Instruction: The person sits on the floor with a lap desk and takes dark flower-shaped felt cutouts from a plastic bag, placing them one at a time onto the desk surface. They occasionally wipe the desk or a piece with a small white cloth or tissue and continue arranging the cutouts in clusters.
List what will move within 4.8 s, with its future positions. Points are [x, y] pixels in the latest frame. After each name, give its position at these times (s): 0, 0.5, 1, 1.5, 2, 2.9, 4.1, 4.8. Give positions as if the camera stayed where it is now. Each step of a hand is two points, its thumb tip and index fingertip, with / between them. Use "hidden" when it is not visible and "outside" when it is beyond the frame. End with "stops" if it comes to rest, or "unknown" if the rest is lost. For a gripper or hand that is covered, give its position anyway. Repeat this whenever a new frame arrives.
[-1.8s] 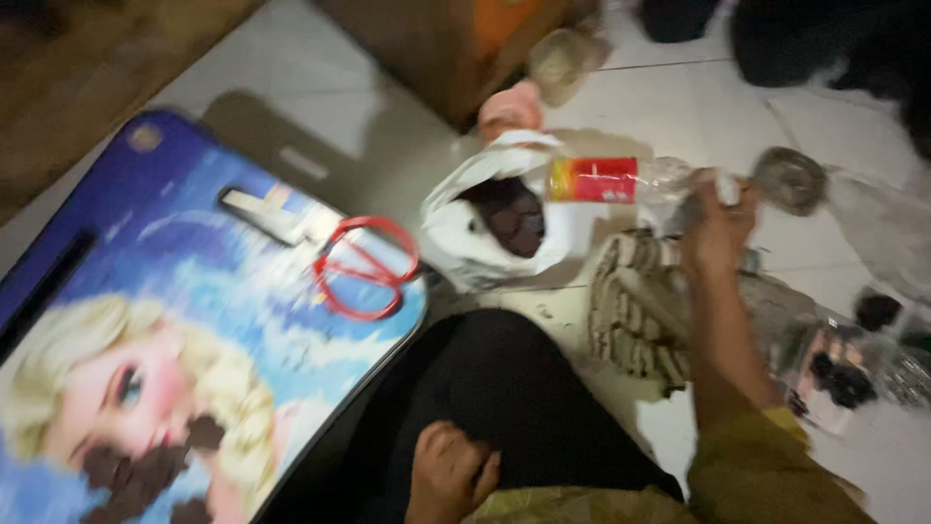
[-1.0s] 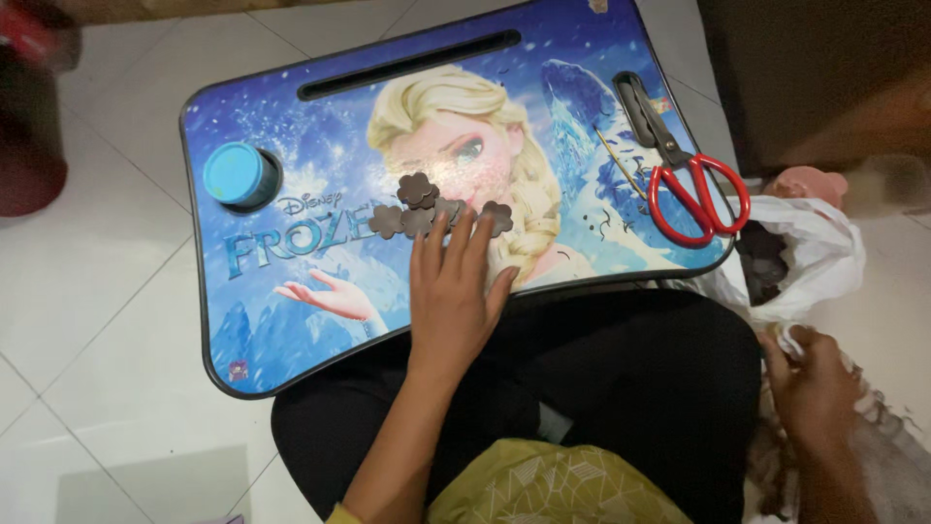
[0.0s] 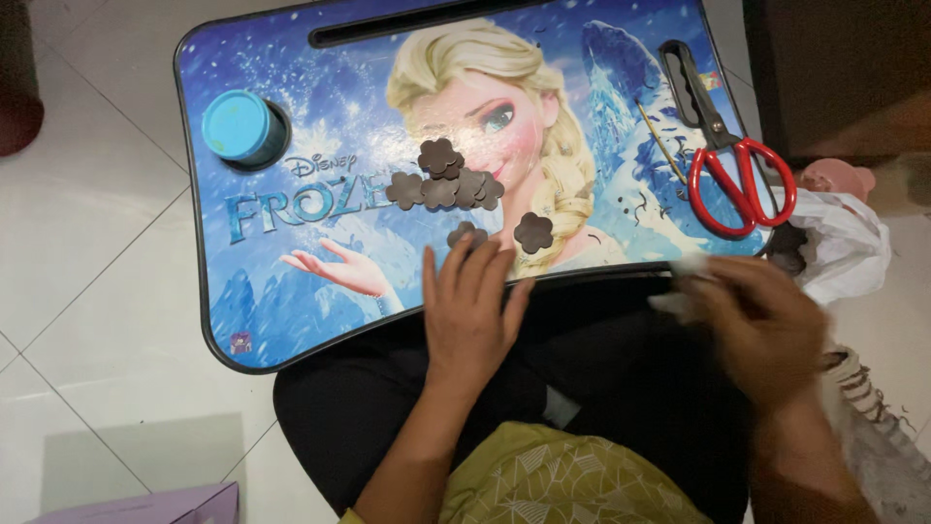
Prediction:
small white cloth: [684, 279] [519, 207] [527, 204] [518, 230] [529, 233] [578, 267] [718, 284] [800, 351]
dark flower-shaped cutout: [534, 231] [527, 232] [530, 231] [528, 230] [536, 226] [537, 227] [553, 234] [551, 242]
left hand: [527, 283]/[509, 253] [537, 291]/[529, 251] [535, 290]/[527, 249] [537, 286]/[530, 252] [517, 232]/[524, 211] [513, 233]/[521, 213] [542, 287]/[539, 248] [516, 290]/[524, 253]
right hand: [702, 285]/[705, 267] [527, 222]/[523, 209] [531, 224]/[529, 209] [530, 249]/[523, 230] [540, 258]/[531, 237] [596, 281]/[590, 264] [733, 295]/[731, 280] [789, 367]/[799, 348]

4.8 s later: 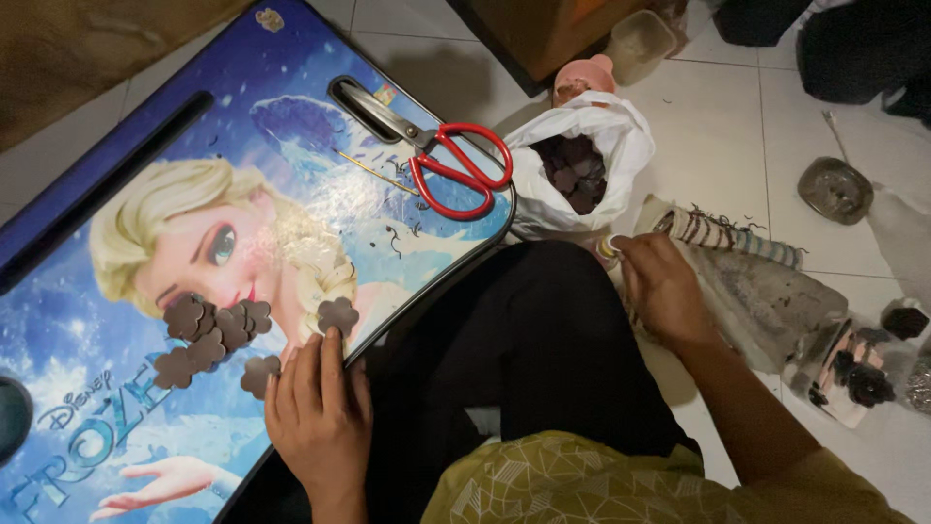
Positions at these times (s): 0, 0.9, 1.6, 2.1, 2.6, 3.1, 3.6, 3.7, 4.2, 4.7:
clear plastic bottle with red label and yellow cap: [599, 250] [675, 239] [619, 240] stops
small white cloth: [618, 245] [762, 238] [489, 264] [318, 305] [329, 296] [341, 303] [345, 283] [332, 299] [325, 305] [388, 249]
dark flower-shaped cutout: [337, 316] [337, 316] [337, 316] [320, 312] [324, 317] [321, 311] [324, 311] [317, 313] [314, 309] [310, 305]
left hand: [354, 362]/[330, 332] [354, 365]/[327, 337] [365, 357]/[335, 322] [359, 351]/[333, 321] [362, 350]/[333, 320] [365, 351]/[334, 319] [364, 349]/[336, 318] [367, 350]/[335, 318] [363, 349]/[335, 320] [391, 332]/[325, 304]
right hand: [620, 262]/[616, 243] [738, 216]/[758, 217] [501, 253]/[501, 242] [342, 312]/[315, 303] [360, 302]/[330, 294] [356, 308]/[335, 299] [356, 295]/[343, 287] [351, 298]/[333, 289] [346, 299]/[326, 290] [396, 253]/[390, 245]

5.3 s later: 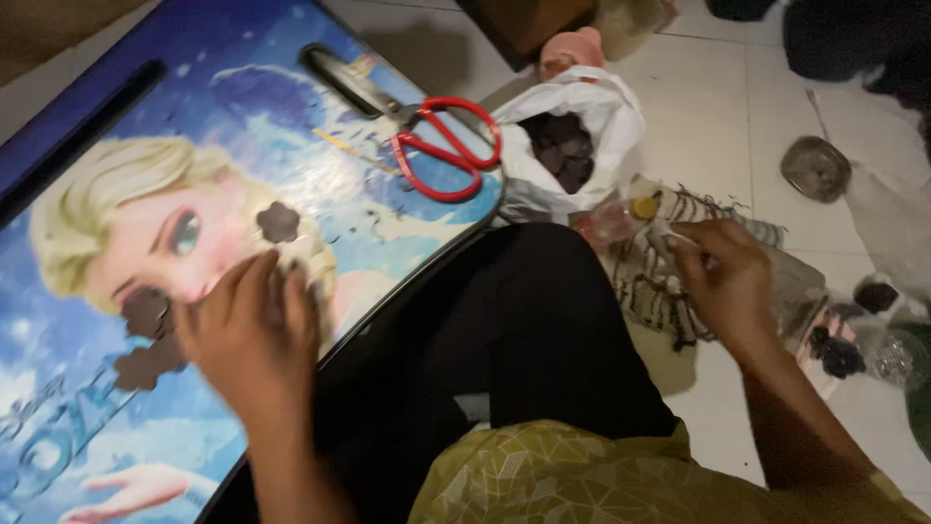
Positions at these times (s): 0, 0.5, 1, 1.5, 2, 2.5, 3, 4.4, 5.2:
clear plastic bottle with red label and yellow cap: [614, 218] [617, 220] [683, 207] [616, 234] [598, 219] [571, 200] stops
small white cloth: [671, 234] [651, 214] [689, 251] [666, 216] [667, 189] [630, 198] [589, 209] [442, 273] [383, 273]
dark flower-shaped cutout: [239, 360] [237, 363] [310, 304] [271, 326] [271, 326] [281, 322] [329, 308] [309, 280] [326, 288]
left hand: [295, 274]/[271, 265] [272, 387]/[244, 374] [356, 346]/[318, 310] [318, 361]/[290, 317] [329, 392]/[301, 334] [393, 368]/[317, 324] [374, 294]/[351, 272] [337, 287]/[319, 273] [387, 333]/[345, 307]
right hand: [681, 242]/[676, 225] [639, 222]/[650, 203] [729, 213]/[720, 211] [645, 220]/[665, 208] [671, 202]/[672, 186] [679, 168]/[684, 157] [589, 214]/[594, 198] [459, 269]/[434, 254] [414, 282]/[379, 264]

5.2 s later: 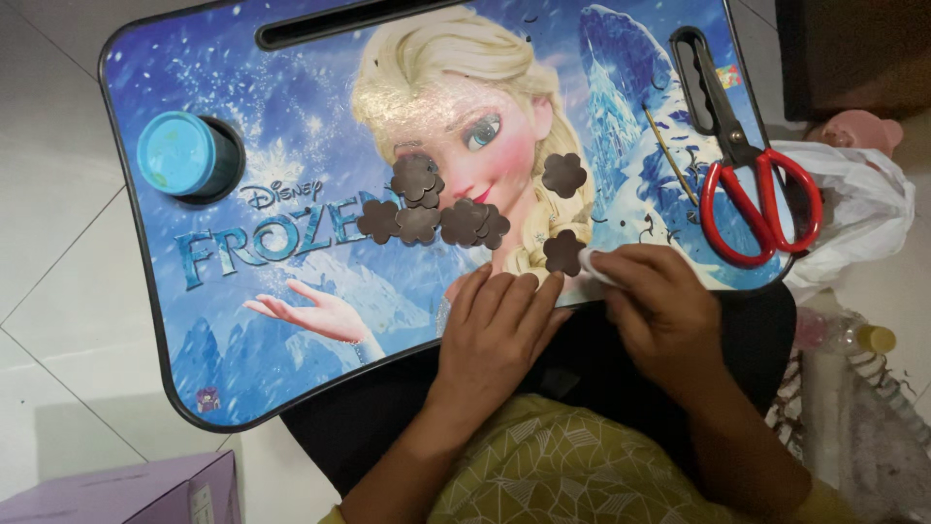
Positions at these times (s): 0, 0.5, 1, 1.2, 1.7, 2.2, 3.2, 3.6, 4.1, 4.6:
small white cloth: [594, 265] [561, 269] [627, 269] [629, 264] [615, 265] [612, 265] [555, 249] [549, 245] [541, 228] [532, 230]
dark flower-shaped cutout: [564, 252] [566, 248] [583, 246] [587, 187] [556, 166] stops
dark flower-shaped cutout: hidden hidden hidden hidden [461, 220] [544, 244] [539, 238] [538, 238] [535, 240] hidden
left hand: [561, 314]/[553, 272] [543, 282]/[545, 244] [587, 249]/[580, 228] [590, 202]/[583, 176] [468, 230]/[450, 203] [545, 258]/[538, 223] [556, 305]/[541, 263] [554, 305]/[541, 261] [554, 304]/[542, 262] [553, 307]/[541, 270]
right hand: [611, 289]/[600, 257] [585, 298]/[564, 266] [641, 280]/[633, 258] [637, 267]/[632, 251] [621, 269]/[618, 250] [619, 267]/[615, 246] [571, 281]/[556, 244] [564, 282]/[550, 238] [562, 258]/[544, 220] [548, 270]/[530, 235]

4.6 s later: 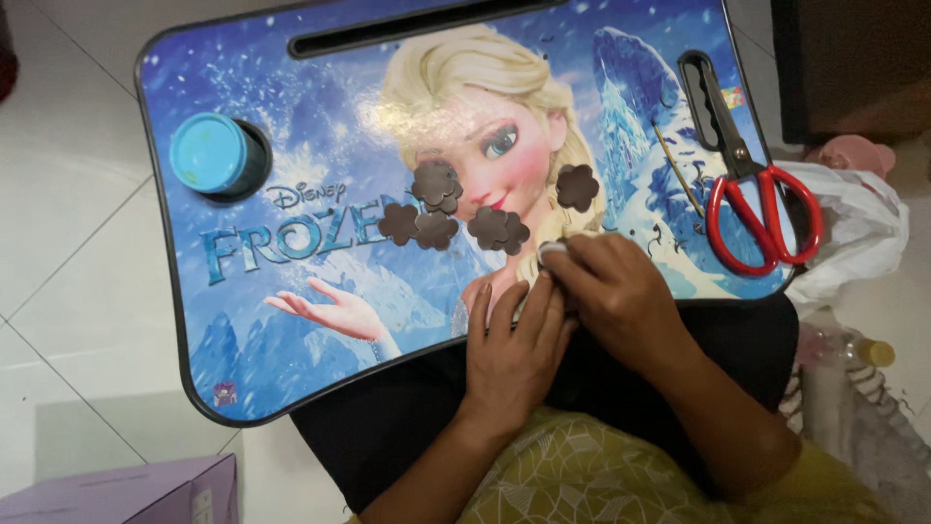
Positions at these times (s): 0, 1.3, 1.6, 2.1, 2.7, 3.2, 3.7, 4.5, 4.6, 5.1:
small white cloth: [551, 249] [573, 286] [560, 284] [585, 282] [624, 279] [587, 274] [574, 267] [583, 269] [582, 255] [561, 250]
left hand: [568, 325]/[557, 288] [548, 270]/[541, 250] [546, 271]/[545, 237] [547, 274]/[546, 244] [552, 311]/[551, 290] [559, 325]/[553, 282] stops
right hand: [566, 288]/[550, 254] [600, 322]/[571, 292] [594, 316]/[561, 288] [604, 304]/[583, 280] [640, 292]/[629, 267] [609, 300]/[588, 274] [594, 294]/[573, 261] [605, 296]/[584, 265] [599, 281]/[583, 251] [572, 289]/[558, 253]

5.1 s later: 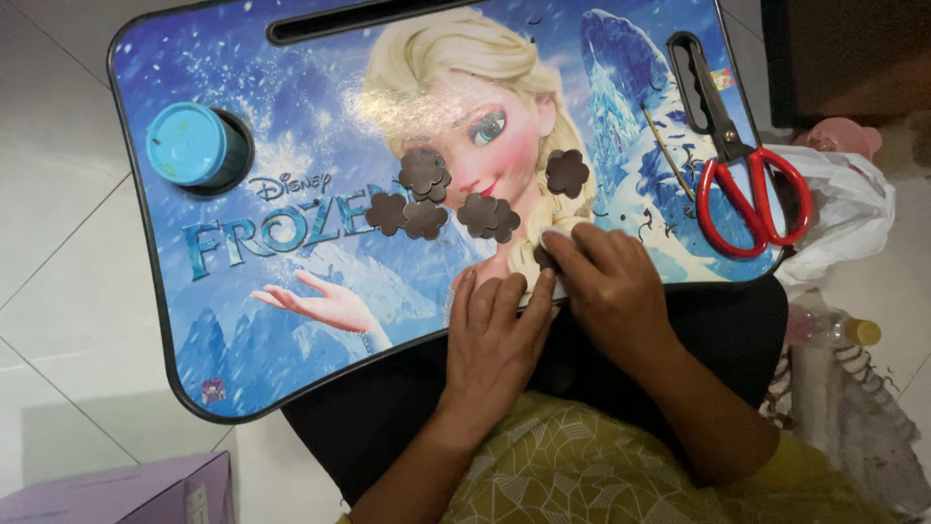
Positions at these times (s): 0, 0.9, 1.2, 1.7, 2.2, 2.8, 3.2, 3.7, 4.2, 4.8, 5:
small white cloth: [553, 237] [559, 265] [551, 255] [564, 274] [566, 276] [595, 291] [725, 338] [825, 361] [847, 349] [820, 379] [838, 373]
dark flower-shaped cutout: [545, 256] [560, 251] [556, 243] [557, 256] [558, 257] [560, 258] [574, 216] [569, 182] stops
left hand: [551, 313]/[548, 274] [561, 239]/[538, 231] [560, 240]/[534, 228] [563, 238]/[533, 229] [557, 241]/[534, 232] [559, 238]/[550, 226] [564, 211]/[543, 209] [474, 173]/[484, 146] [417, 206]/[420, 191] [425, 234]/[422, 214] [460, 243]/[452, 219]
right hand: [564, 276]/[550, 239] [586, 294]/[555, 267] [570, 286]/[545, 260] [585, 305]/[557, 275] [591, 306]/[563, 279] [613, 315]/[593, 290] [744, 355]/[734, 331] [825, 380]/[827, 357] [844, 371]/[848, 349] [843, 354]/[868, 360] [835, 347]/[858, 350]

